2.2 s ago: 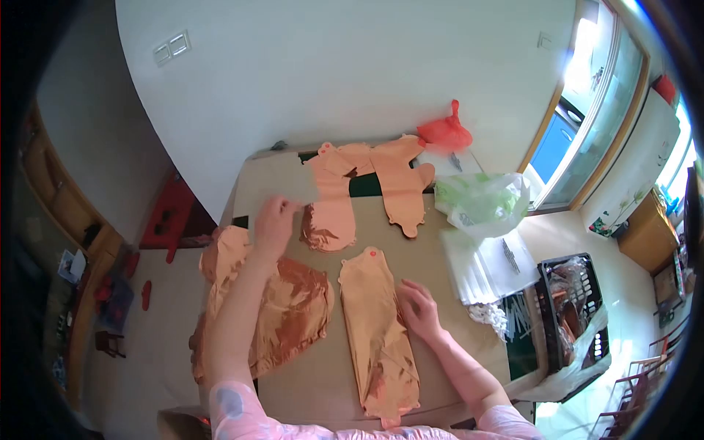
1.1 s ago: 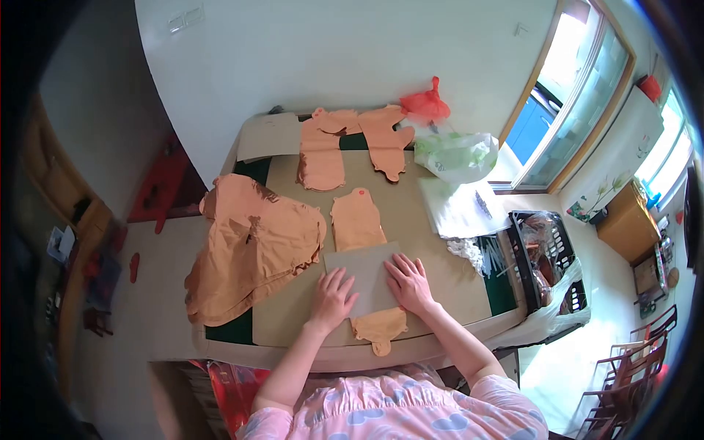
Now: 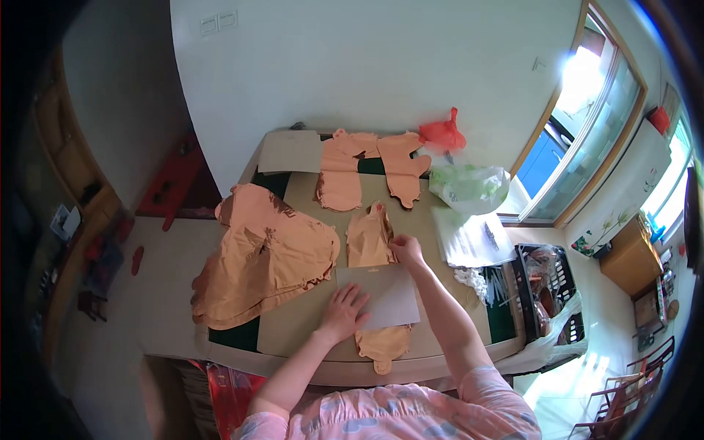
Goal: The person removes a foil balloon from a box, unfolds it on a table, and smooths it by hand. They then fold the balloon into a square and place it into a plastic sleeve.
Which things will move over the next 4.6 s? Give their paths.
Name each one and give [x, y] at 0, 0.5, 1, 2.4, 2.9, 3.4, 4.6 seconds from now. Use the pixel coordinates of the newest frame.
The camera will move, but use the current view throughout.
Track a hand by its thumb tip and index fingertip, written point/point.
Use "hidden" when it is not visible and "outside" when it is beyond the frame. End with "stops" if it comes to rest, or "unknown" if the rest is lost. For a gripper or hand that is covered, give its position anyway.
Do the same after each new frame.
rose-gold foil balloon: [371, 251] [384, 287] [382, 314] stops
grey-white cardboard backing card: [380, 297] [384, 313] [353, 282] [411, 318] stops
right hand: [388, 245]/[392, 245] [408, 280]/[406, 279] [381, 284]/[378, 270] [399, 285]/[403, 282] [405, 323]/[411, 321] [386, 284]/[387, 266] [403, 277]/[404, 264]

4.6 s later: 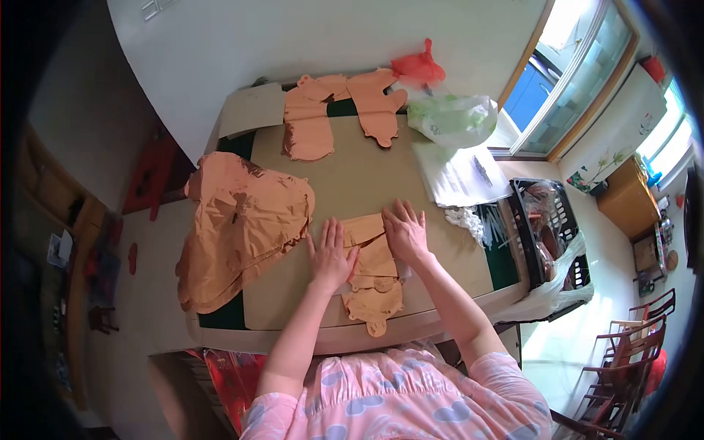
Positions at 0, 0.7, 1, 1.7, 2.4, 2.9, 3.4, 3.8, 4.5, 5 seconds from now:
rose-gold foil balloon: [372, 269] [373, 244] [373, 233] [366, 224] [364, 213] stops
grey-white cardboard backing card: [404, 269] [402, 250] [401, 221] [413, 301] [373, 278] [373, 284] [368, 278] stops
right hand: [387, 224]/[388, 209] [391, 226]/[400, 220] [393, 199]/[401, 192] [447, 273]/[446, 267] [380, 272]/[374, 253] [380, 273]/[375, 254] [375, 270]/[370, 251] stops

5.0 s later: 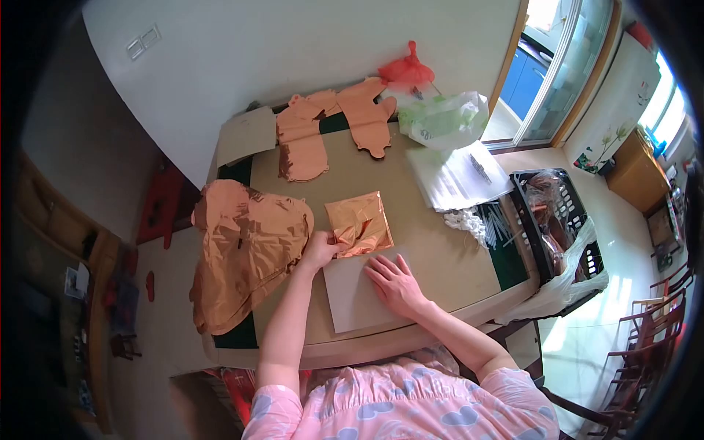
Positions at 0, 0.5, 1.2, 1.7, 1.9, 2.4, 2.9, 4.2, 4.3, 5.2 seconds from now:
rose-gold foil balloon: [359, 225] [358, 225] [373, 274] [370, 278] [366, 283] [363, 284] [365, 286] [372, 276] stops
grey-white cardboard backing card: [365, 293] [364, 291] [369, 312] [369, 314] [369, 314] [369, 314] [369, 314] [369, 314] [369, 314] [407, 279]
left hand: [346, 246]/[347, 241] [347, 247]/[348, 243] [347, 271]/[350, 268] [346, 273]/[350, 268] [344, 273]/[347, 265] [334, 272]/[332, 259] [363, 288]/[348, 260] stops
right hand: [376, 285]/[368, 268] [377, 286]/[369, 268] [379, 288]/[369, 271] [380, 256]/[372, 242] [365, 271]/[360, 252] [370, 278]/[362, 258] [370, 275]/[363, 257] [377, 327]/[364, 305] [376, 332]/[365, 310] [408, 258]/[409, 248]

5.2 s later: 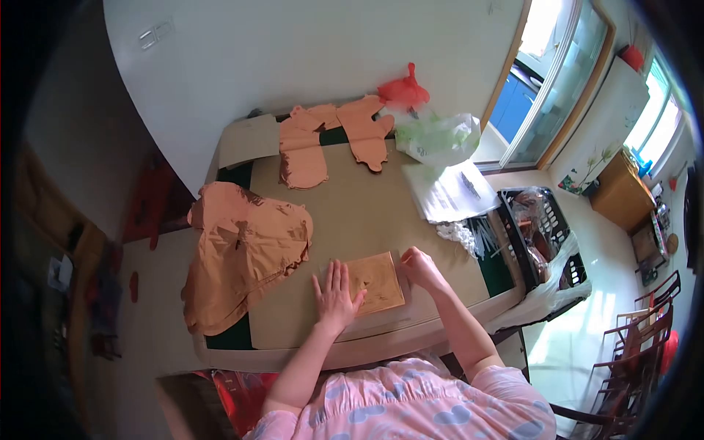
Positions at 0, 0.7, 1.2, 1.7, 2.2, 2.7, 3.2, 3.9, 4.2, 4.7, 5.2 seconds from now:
rose-gold foil balloon: [370, 284] [371, 284] [370, 283] [361, 276] [367, 267] [367, 270] [359, 271] [370, 274] [367, 267] [367, 268] [376, 265]
grey-white cardboard backing card: [403, 284] [460, 237] [402, 275] [358, 241] stops
left hand: [364, 292]/[342, 264] [364, 293]/[342, 264] [364, 292]/[343, 264] [342, 277]/[325, 254] [362, 264]/[352, 245] [366, 273]/[349, 248] [340, 276]/[331, 254] [368, 273]/[360, 249] [368, 271]/[358, 248] [371, 278]/[367, 257] [382, 288]/[375, 257]
right hand: [403, 265]/[404, 256] [500, 239]/[502, 233] [401, 251]/[401, 245] [373, 270]/[372, 248] [370, 264]/[370, 241] [371, 264]/[374, 241] [372, 264]/[374, 241] [372, 265]/[372, 243] [373, 265]/[373, 243] [374, 265]/[373, 242] [410, 303]/[401, 287]

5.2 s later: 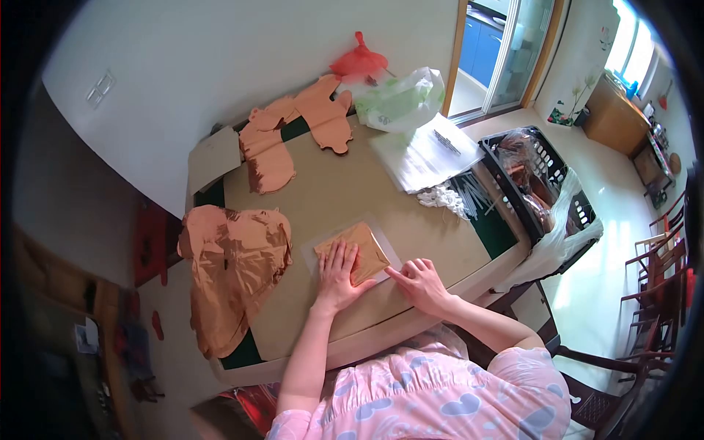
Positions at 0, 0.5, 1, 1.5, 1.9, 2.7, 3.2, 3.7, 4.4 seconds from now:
small white ribbon bundle: hidden hidden hidden hidden hidden hidden [436, 198] [415, 210] hidden
left hand: [369, 275]/[356, 245] [353, 263]/[350, 245] [352, 263]/[349, 245] [350, 262]/[347, 245] [345, 259]/[341, 242] unknown
right hand: [402, 285]/[388, 271] [399, 285]/[373, 286] [387, 286]/[363, 276] [379, 282]/[360, 274] [367, 273]/[354, 261] [376, 282]/[361, 270] [433, 211]/[431, 207] [392, 232]/[394, 232] [383, 263]/[375, 252]

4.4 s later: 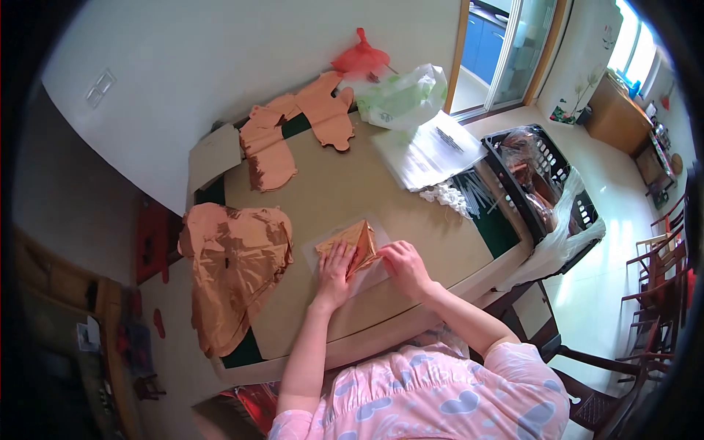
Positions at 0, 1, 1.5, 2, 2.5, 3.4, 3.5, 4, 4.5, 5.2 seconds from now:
rose-gold foil balloon: [352, 246] [353, 251] [354, 253] [353, 253] [352, 255] [386, 250] [405, 249] [420, 255] [419, 254] [373, 273]
grey-white cardboard backing card: [370, 277] [370, 277] [370, 277] [370, 277] [378, 252] [381, 288] [360, 262] [379, 271] [378, 271] [374, 320]
clear plastic sleeve: hidden [432, 147] [426, 149] [360, 164] [325, 187] [319, 183] [322, 195] [329, 221] [329, 222] [336, 227]
right hand: [384, 262]/[377, 251] [425, 175]/[430, 163] [430, 161]/[432, 159] [371, 194]/[369, 192] [366, 207]/[372, 202] [406, 237]/[407, 233] [426, 236]/[427, 234] [441, 244]/[445, 244] [440, 241]/[447, 241] [388, 262]/[401, 230]

